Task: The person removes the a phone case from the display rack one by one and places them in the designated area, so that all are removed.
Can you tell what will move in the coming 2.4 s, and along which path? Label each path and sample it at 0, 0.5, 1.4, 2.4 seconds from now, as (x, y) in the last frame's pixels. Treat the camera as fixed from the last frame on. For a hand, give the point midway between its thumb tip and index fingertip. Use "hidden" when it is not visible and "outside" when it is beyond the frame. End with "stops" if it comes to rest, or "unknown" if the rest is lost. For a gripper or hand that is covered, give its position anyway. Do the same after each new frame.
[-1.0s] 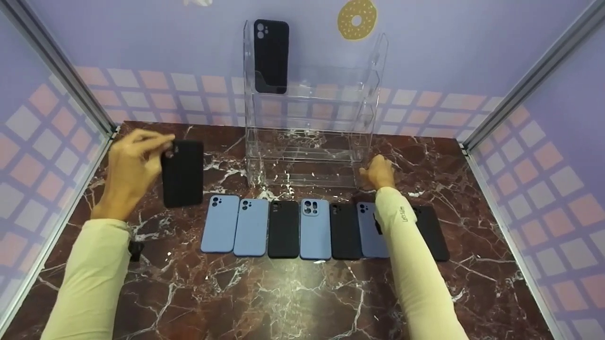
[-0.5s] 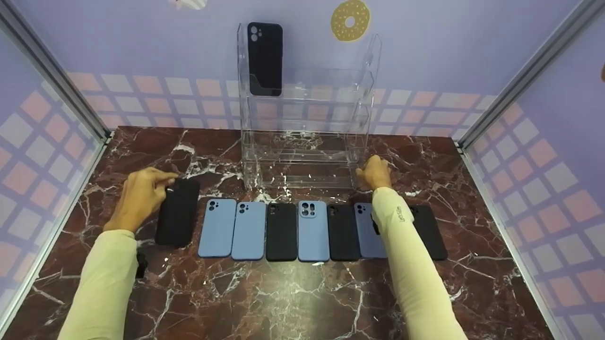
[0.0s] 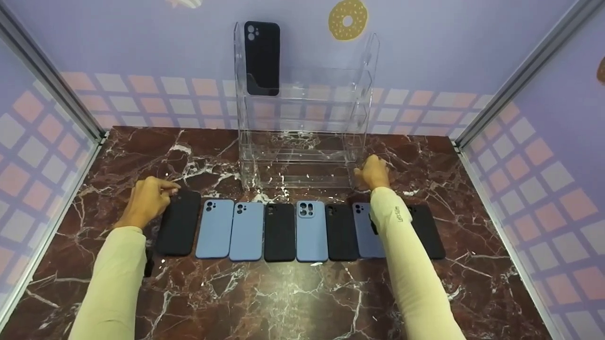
left hand: (175, 184) (177, 192) (172, 184) (237, 39)

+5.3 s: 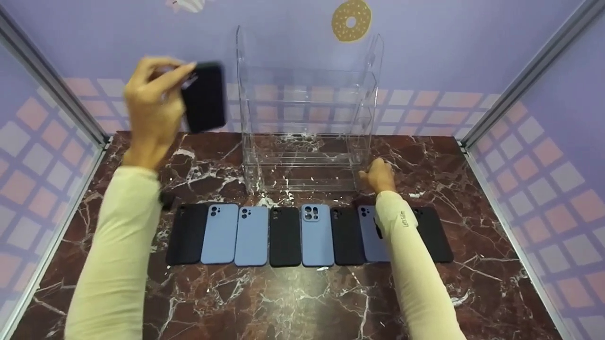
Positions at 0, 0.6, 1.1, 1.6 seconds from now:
black phone case: (204, 97) (135, 205) (143, 233) (152, 232)
left hand: (187, 67) (121, 170) (137, 195) (148, 196)

